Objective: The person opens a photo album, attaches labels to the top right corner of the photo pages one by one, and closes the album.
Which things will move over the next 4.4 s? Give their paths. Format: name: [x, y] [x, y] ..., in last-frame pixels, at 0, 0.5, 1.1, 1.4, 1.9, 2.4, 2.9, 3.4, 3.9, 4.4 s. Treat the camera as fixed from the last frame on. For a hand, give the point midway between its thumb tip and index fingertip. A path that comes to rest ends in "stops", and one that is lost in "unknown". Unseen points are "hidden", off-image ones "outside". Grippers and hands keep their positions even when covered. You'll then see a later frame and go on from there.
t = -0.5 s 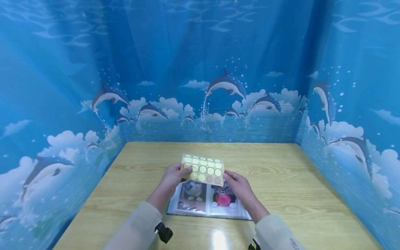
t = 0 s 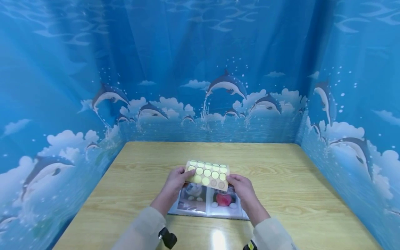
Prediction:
sheet of round gold stickers: [208, 175] [209, 173] [207, 174] [207, 175] [203, 174] [200, 175] stops
left hand: [194, 172] [203, 174] [207, 178] [208, 180] [206, 179] [207, 180] [209, 181] stops
right hand: [226, 178] [228, 175] [226, 174] [226, 175] [221, 175] [211, 181] [210, 182] stops

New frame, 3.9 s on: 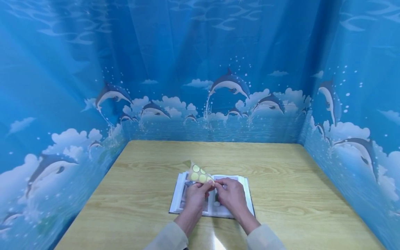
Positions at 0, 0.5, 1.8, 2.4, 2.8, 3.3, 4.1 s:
sheet of round gold stickers: [200, 174] [200, 175] [201, 175] [199, 175] [179, 171] [158, 173] [154, 178]
round gold sticker: [210, 180] [211, 180] [214, 182] [221, 180] [221, 181] stops
left hand: [212, 181] [212, 183] [211, 182] [202, 179] [182, 174] [160, 176] [153, 174]
right hand: [214, 183] [214, 184] [215, 184] [222, 179] [223, 181] stops

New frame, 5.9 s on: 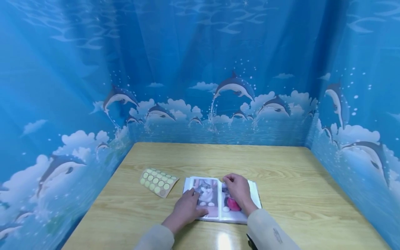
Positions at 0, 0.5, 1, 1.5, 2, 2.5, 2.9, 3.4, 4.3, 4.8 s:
right hand: [223, 179] [216, 178] [213, 180] [211, 187] [209, 191] stops

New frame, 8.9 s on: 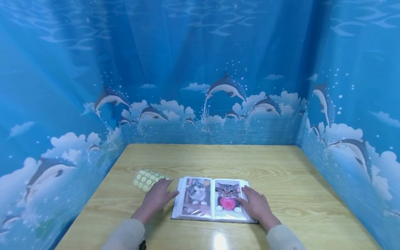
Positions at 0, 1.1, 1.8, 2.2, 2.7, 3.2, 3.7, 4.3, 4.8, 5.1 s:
sheet of round gold stickers: [151, 181] [155, 184] [154, 184] [155, 184] [159, 175] [171, 165] [188, 167] [206, 174] [208, 179] [211, 175]
left hand: [174, 187] [145, 176] [138, 173] [138, 177] [145, 174] [157, 164] [173, 164] [190, 170] [193, 171] [197, 172]
right hand: [240, 193] [242, 195] [242, 196] [242, 195] [242, 196] [242, 195] [242, 192] [227, 179] [227, 183] [229, 183]

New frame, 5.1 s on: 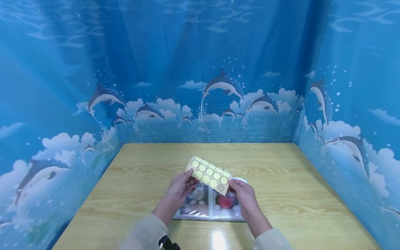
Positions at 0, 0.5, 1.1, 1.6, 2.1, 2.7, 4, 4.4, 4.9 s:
sheet of round gold stickers: [209, 175] [209, 175] [203, 176] [201, 175] [201, 174] [201, 175] [201, 175] [202, 175] [204, 174]
round gold sticker: [213, 183] [212, 183] [208, 182] [209, 182] [211, 184] [212, 185] [212, 187] [213, 188] [215, 191]
left hand: [195, 172] [213, 185] [211, 185] [212, 185] [214, 187] [214, 188] [214, 190] [214, 190] [210, 185]
right hand: [227, 182] [226, 181] [224, 180] [215, 187] [215, 188] [217, 189] [214, 192] [215, 193] [217, 190]

